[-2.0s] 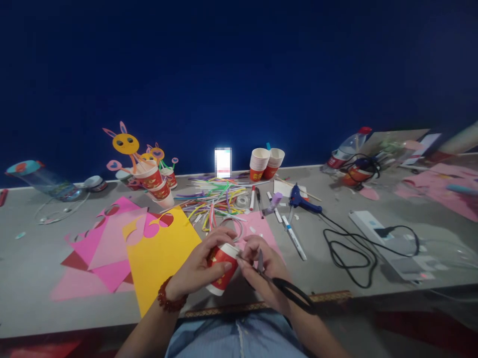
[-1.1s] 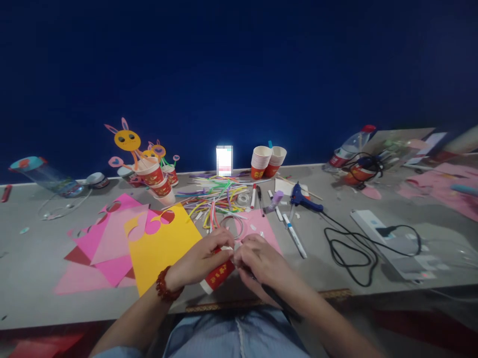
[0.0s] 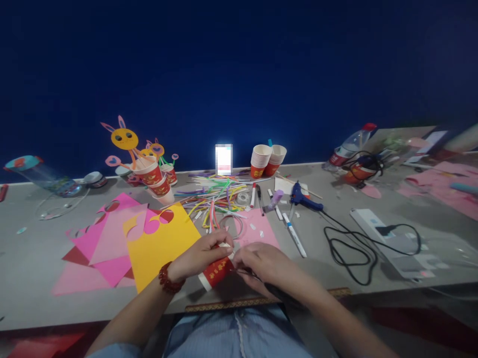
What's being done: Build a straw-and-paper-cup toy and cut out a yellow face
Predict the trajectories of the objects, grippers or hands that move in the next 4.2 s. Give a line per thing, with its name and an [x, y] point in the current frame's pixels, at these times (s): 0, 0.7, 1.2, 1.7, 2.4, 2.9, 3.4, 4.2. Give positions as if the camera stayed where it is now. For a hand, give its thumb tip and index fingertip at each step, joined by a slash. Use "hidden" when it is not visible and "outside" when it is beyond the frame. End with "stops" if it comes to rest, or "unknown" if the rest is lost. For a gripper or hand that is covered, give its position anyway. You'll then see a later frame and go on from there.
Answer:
red and white paper cup: [217, 268] [222, 264] [226, 265] [227, 269] [228, 273] [220, 243] [221, 240] [218, 238]
black-handled scissors: [263, 283] [267, 276] [270, 272] [277, 295] [274, 307] [283, 292] [273, 294] [259, 299]
left hand: [234, 247]/[232, 253] [230, 246]/[233, 251] [224, 247]/[229, 247] [227, 273]/[222, 230] [242, 303]/[226, 241] [215, 232]/[225, 232] [211, 228]/[228, 227] [210, 228]/[223, 226]
right hand: [246, 271]/[237, 271] [240, 257]/[249, 262] [244, 253]/[249, 255] [243, 262]/[234, 259] [247, 283]/[238, 280] [251, 257]/[247, 248] unknown

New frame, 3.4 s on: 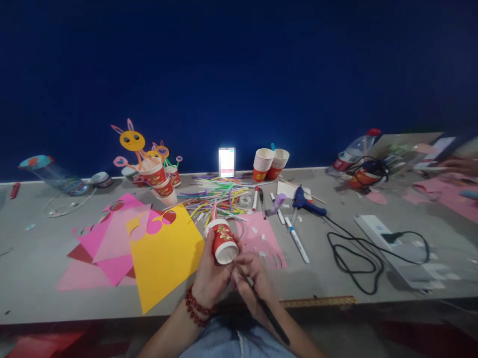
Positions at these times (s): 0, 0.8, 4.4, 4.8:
black-handled scissors: [274, 299] [259, 302] [260, 283] [258, 284]
left hand: [213, 229]/[230, 229] [212, 229]/[225, 228] [219, 237]/[228, 234] [219, 237]/[229, 233]

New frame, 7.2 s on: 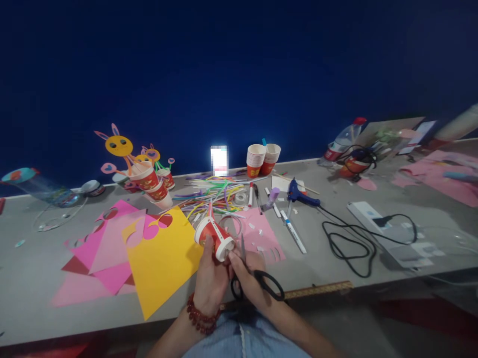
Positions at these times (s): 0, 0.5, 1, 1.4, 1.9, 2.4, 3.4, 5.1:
right hand: [229, 250]/[230, 271] [232, 249]/[228, 267] [230, 253]/[230, 272] [235, 256]/[242, 275] [233, 264]/[235, 271] [235, 253]/[235, 276] [233, 254]/[235, 270] [232, 246]/[227, 268]

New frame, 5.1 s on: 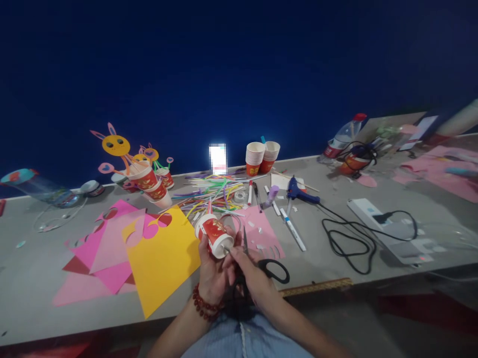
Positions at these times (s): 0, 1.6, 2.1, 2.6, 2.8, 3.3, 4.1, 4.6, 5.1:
red and white paper cup: [215, 236] [221, 243] [222, 244] [224, 244] [225, 244] [215, 238] [213, 235] [211, 240] hidden
black-handled scissors: [255, 266] [261, 288] [260, 289] [259, 292] [259, 293] [269, 282] [250, 276] [253, 261] [254, 258]
left hand: [209, 231]/[224, 226] [218, 233]/[232, 236] [219, 235]/[233, 239] [222, 235]/[233, 239] [221, 236]/[231, 237] [207, 231]/[223, 227] [210, 232]/[226, 227] [216, 242]/[223, 238] unknown
right hand: [231, 245]/[226, 267] [230, 259]/[232, 275] [230, 263]/[234, 269] unknown

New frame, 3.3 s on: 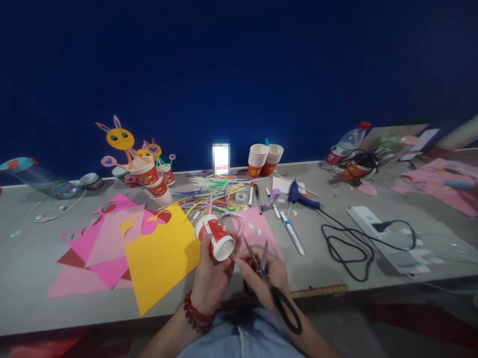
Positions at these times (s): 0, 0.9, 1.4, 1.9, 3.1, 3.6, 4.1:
red and white paper cup: [216, 238] [214, 235] [212, 239] hidden [225, 250] [223, 248] [177, 242]
black-handled scissors: [270, 285] [251, 278] [255, 264] [256, 260] [275, 240] [281, 240] [281, 240]
left hand: [209, 230]/[224, 228] [212, 232]/[227, 228] [218, 243]/[224, 239] unknown
right hand: [239, 258]/[240, 265] [230, 249]/[228, 248] [233, 242]/[231, 249] [234, 241]/[234, 257] [280, 237]/[276, 230] [252, 243]/[250, 244] [237, 232]/[235, 233]

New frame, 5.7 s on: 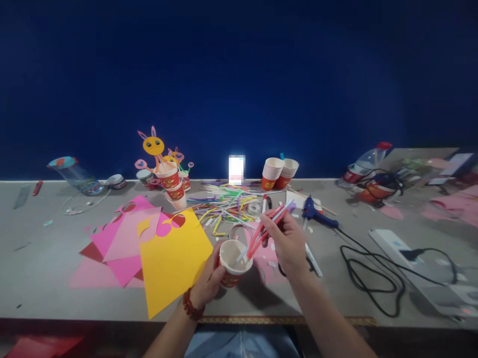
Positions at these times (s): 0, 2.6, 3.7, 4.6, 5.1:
bundle of pink and white straws: [267, 229] [241, 251] [239, 232] [242, 245] [242, 247]
left hand: [223, 264]/[229, 244] [225, 280]/[227, 242] [220, 254]/[232, 235] [228, 261]/[237, 236] [224, 258]/[237, 238]
right hand: [263, 215]/[265, 218] [234, 245]/[233, 249] [238, 244]/[242, 245] [250, 245]/[246, 251] [246, 250]/[240, 256]

